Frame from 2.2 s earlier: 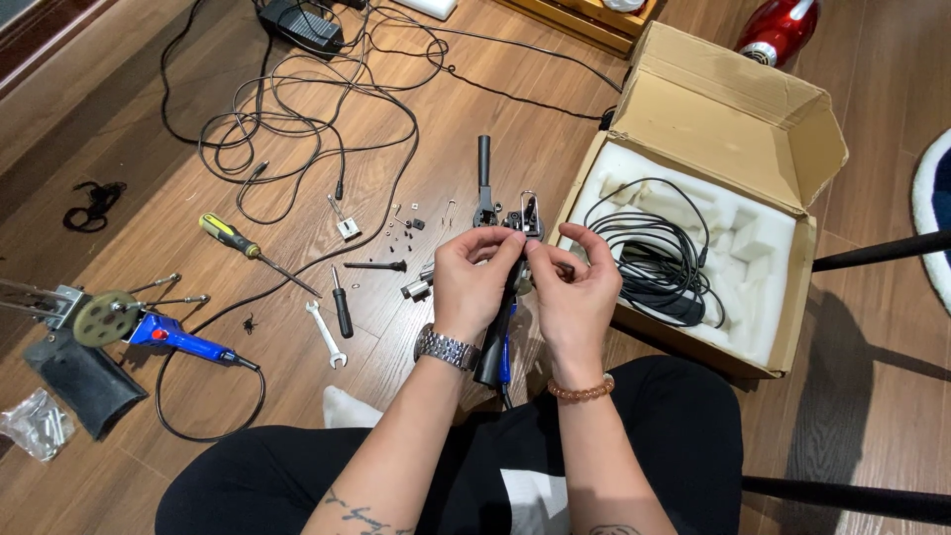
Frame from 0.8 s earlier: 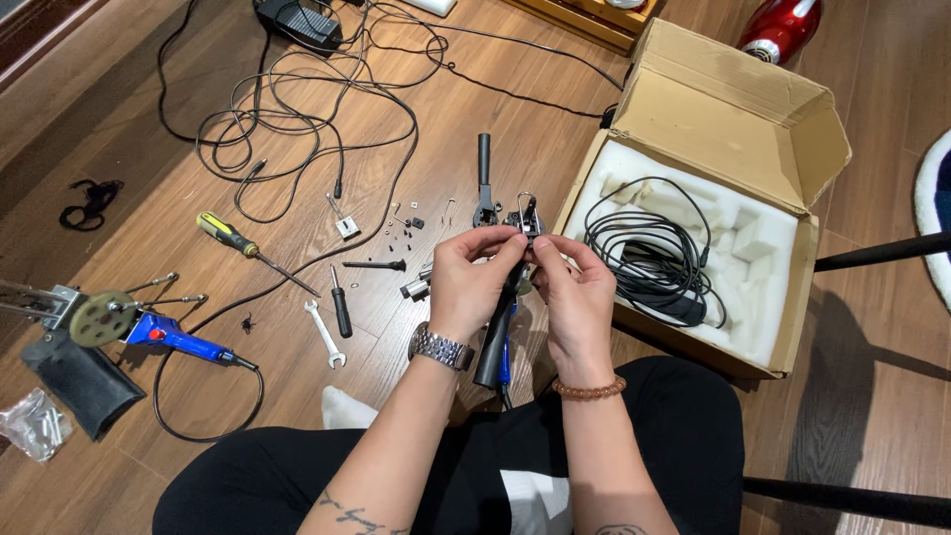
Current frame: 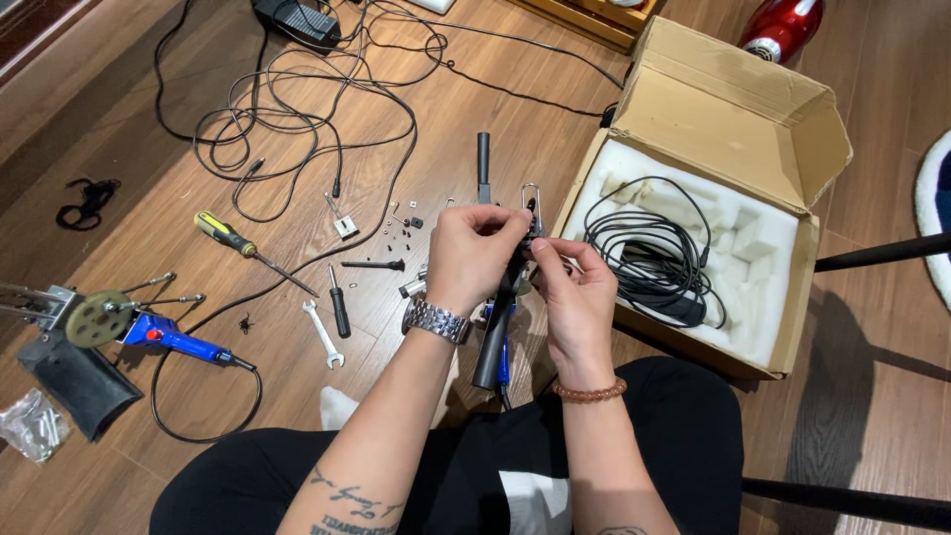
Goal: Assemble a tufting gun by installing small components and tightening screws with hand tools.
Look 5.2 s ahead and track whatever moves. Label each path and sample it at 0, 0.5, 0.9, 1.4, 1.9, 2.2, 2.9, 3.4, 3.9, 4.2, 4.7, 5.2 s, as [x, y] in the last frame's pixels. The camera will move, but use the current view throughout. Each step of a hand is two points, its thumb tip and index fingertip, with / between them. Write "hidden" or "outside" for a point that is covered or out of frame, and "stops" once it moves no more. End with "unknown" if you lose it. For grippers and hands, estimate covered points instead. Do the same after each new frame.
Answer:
tufting gun with black handle and blue grip: [510, 282] [508, 285] [509, 284] [509, 282] [511, 285] [513, 286] [515, 294] [511, 293] [511, 293] [512, 294] [510, 294] [509, 302]
left hand: [526, 214]/[530, 220] [522, 228]/[523, 230] [527, 216]/[530, 220] [475, 239]/[471, 220] [514, 250]/[513, 241] [516, 242]/[512, 243] [528, 241]/[520, 249] [527, 240]/[515, 245] [526, 241]/[513, 246] [531, 239]/[519, 247] [530, 243]/[518, 250] [529, 259]/[523, 252]
right hand: [535, 244]/[540, 238] [530, 247]/[540, 236] [529, 247]/[538, 237] [527, 251]/[548, 238] [529, 251]/[554, 235] [520, 251]/[553, 233] [542, 255]/[522, 258] [526, 252]/[528, 250] [522, 252]/[525, 253] [530, 250]/[516, 256] [531, 252]/[518, 263] [525, 262]/[534, 253]

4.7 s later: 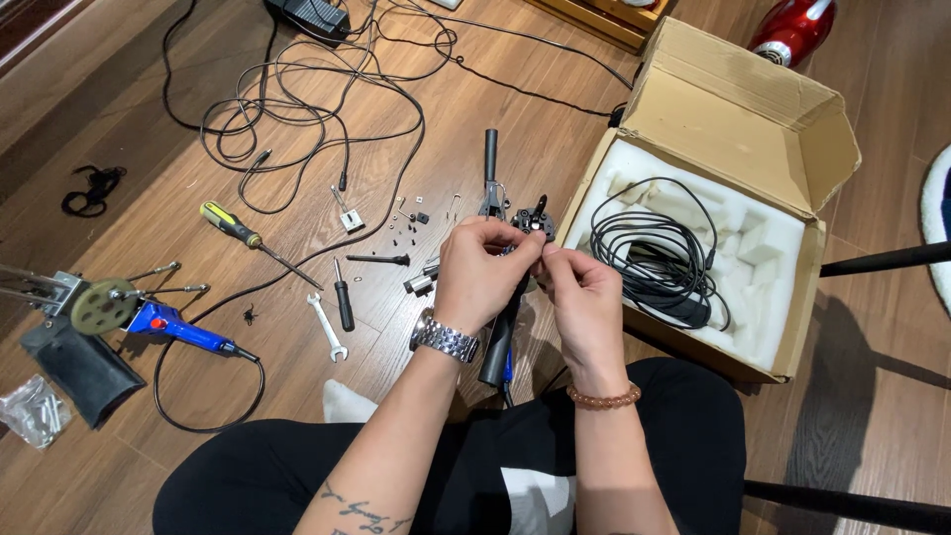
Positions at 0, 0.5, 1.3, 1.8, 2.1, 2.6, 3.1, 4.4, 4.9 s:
tufting gun with black handle and blue grip: [519, 290] [517, 298] [525, 268] [525, 268] [525, 268] [525, 268] [525, 268] [525, 268] [523, 252]
U-shaped wire presser foot: hidden hidden [420, 170] [474, 158] [495, 154] [520, 149] hidden [517, 172] [517, 172]
small dark square clamp plate: hidden [551, 249] [595, 178] [547, 159] [531, 153] [535, 152] hidden hidden [530, 157]
detached black handle with round clamp head: [490, 175] [490, 175] [490, 175] [490, 175] [490, 175] [490, 175] [490, 182] [439, 144] [439, 144]
left hand: [543, 238]/[530, 246] [542, 254]/[535, 247] [425, 190]/[402, 156] [504, 158]/[502, 153] [524, 157]/[526, 147] [522, 169]/[519, 171] [455, 156]/[454, 153] [452, 170]/[459, 171] [555, 250]/[515, 225]
right hand: [543, 248]/[530, 259] [536, 258]/[545, 249] [596, 170]/[597, 162] [545, 143]/[545, 143] [539, 148]/[537, 148] [544, 143]/[541, 142] [490, 164]/[510, 177] [491, 112]/[488, 107] [567, 180]/[560, 172]

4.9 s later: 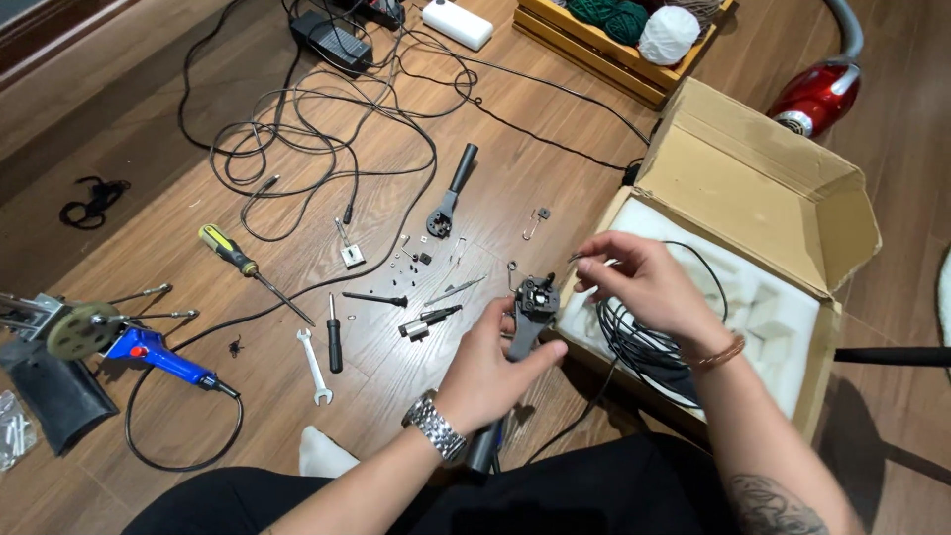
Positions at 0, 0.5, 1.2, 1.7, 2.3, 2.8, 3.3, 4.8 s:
tufting gun with black handle and blue grip: [528, 327] [504, 308] [481, 360] [504, 373] [510, 376] [514, 376] [515, 376] [516, 389]
small hex key: [576, 257] [593, 323] [539, 343] [529, 344] [530, 347] [530, 347] [535, 349] hidden
left hand: [565, 357]/[522, 313] [563, 324]/[509, 300] [524, 389]/[500, 353] [534, 385]/[501, 333] [530, 384]/[503, 331] [529, 383]/[505, 328] [532, 375]/[496, 342] [546, 399]/[487, 386]
right hand: [583, 267]/[576, 255] [593, 336]/[584, 311] [555, 350]/[539, 343] [542, 360]/[531, 348] [535, 364]/[535, 362] [539, 357]/[545, 353] [571, 366]/[544, 360] [544, 346]/[552, 344]

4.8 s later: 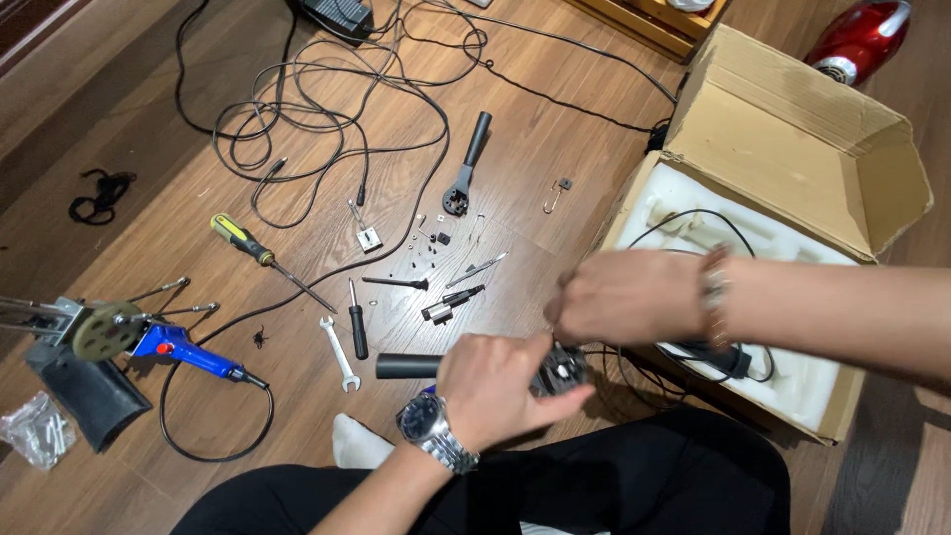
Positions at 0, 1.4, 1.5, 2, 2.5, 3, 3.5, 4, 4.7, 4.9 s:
tufting gun with black handle and blue grip: [550, 372] [548, 352] stops
small hex key: hidden [611, 345] [606, 347] [600, 356] [595, 363] [589, 366] [585, 371] [581, 390] [571, 395] [566, 394]
left hand: [594, 389]/[527, 376] [592, 373]/[534, 342] [591, 371]/[536, 340] [591, 371]/[539, 342] [590, 372]/[534, 345] [586, 373]/[531, 346] [586, 379]/[534, 340] [586, 377]/[538, 338] [580, 375]/[531, 346] [581, 373]/[528, 349]
right hand: [585, 332]/[593, 329] [635, 367]/[623, 363] [624, 370]/[613, 370] [612, 380]/[599, 377] [604, 387]/[610, 404] [587, 389]/[603, 414] [578, 378]/[588, 405] [574, 378]/[589, 406] [572, 381]/[571, 400] [568, 374]/[564, 393]

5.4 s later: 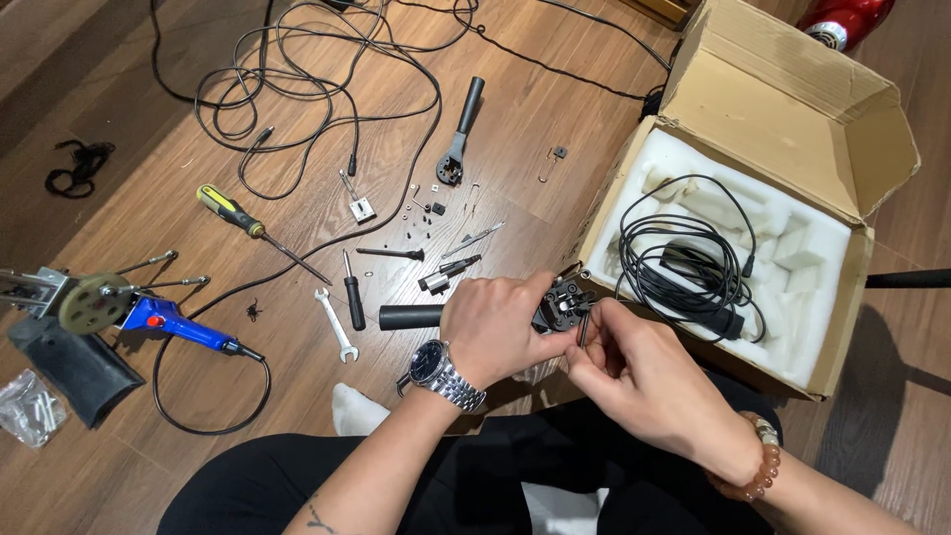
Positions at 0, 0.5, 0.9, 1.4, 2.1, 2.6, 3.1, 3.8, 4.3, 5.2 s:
small hex key: [582, 330] [595, 314] [598, 295] [607, 296] [589, 332] [578, 332] [576, 336] [565, 357] [553, 362] [558, 362]
left hand: [578, 331]/[536, 295] [590, 327]/[546, 291] [597, 333]/[546, 287] [598, 333]/[539, 304] [585, 340]/[541, 299] [577, 342]/[535, 307] [581, 345]/[536, 308] [562, 329]/[537, 308] [553, 332]/[541, 301] [557, 336]/[538, 305]
right hand: [569, 356]/[597, 360] [610, 355]/[597, 345] [606, 302]/[592, 282] [622, 300]/[599, 264] [592, 354]/[601, 359] [578, 353]/[593, 371] [574, 354]/[592, 375] [555, 341]/[571, 373] [550, 348]/[548, 370] [535, 396]/[569, 338]

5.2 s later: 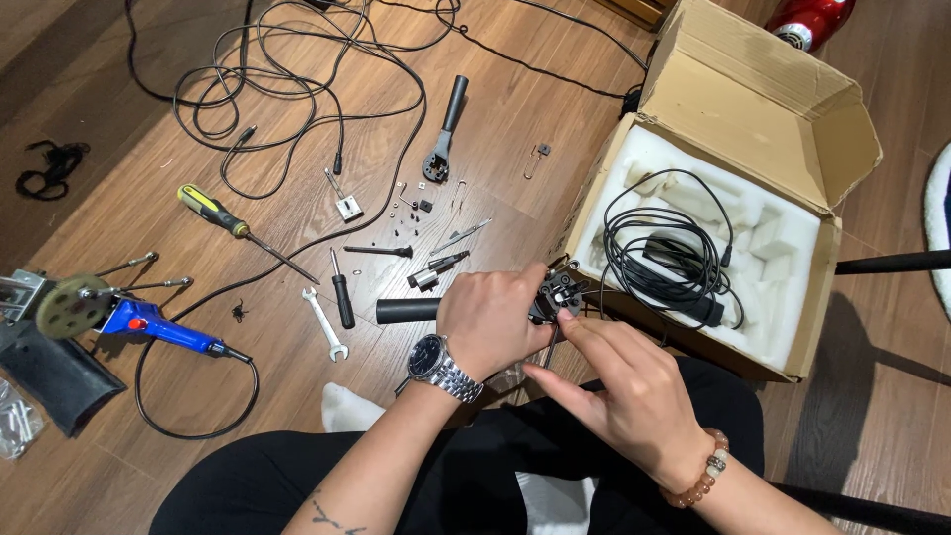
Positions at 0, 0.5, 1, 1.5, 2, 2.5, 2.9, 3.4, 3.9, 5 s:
small hex key: [551, 345] [558, 337] [561, 326] [562, 331] [572, 312] [590, 306] [611, 257] [584, 273] [578, 283] [575, 278]
left hand: [548, 324]/[529, 293] [577, 329]/[530, 290] [551, 318]/[527, 292] [556, 326]/[532, 290] [575, 325]/[535, 283] [584, 326]/[543, 280] [595, 324]/[544, 288] stops
right hand: [529, 379]/[561, 321] [546, 365]/[569, 316] [552, 359]/[553, 316] [544, 343]/[567, 315] [599, 336]/[571, 310] [596, 339]/[588, 306] [634, 282]/[618, 259] [609, 294]/[582, 279] [602, 297]/[614, 296] [611, 290]/[609, 288]

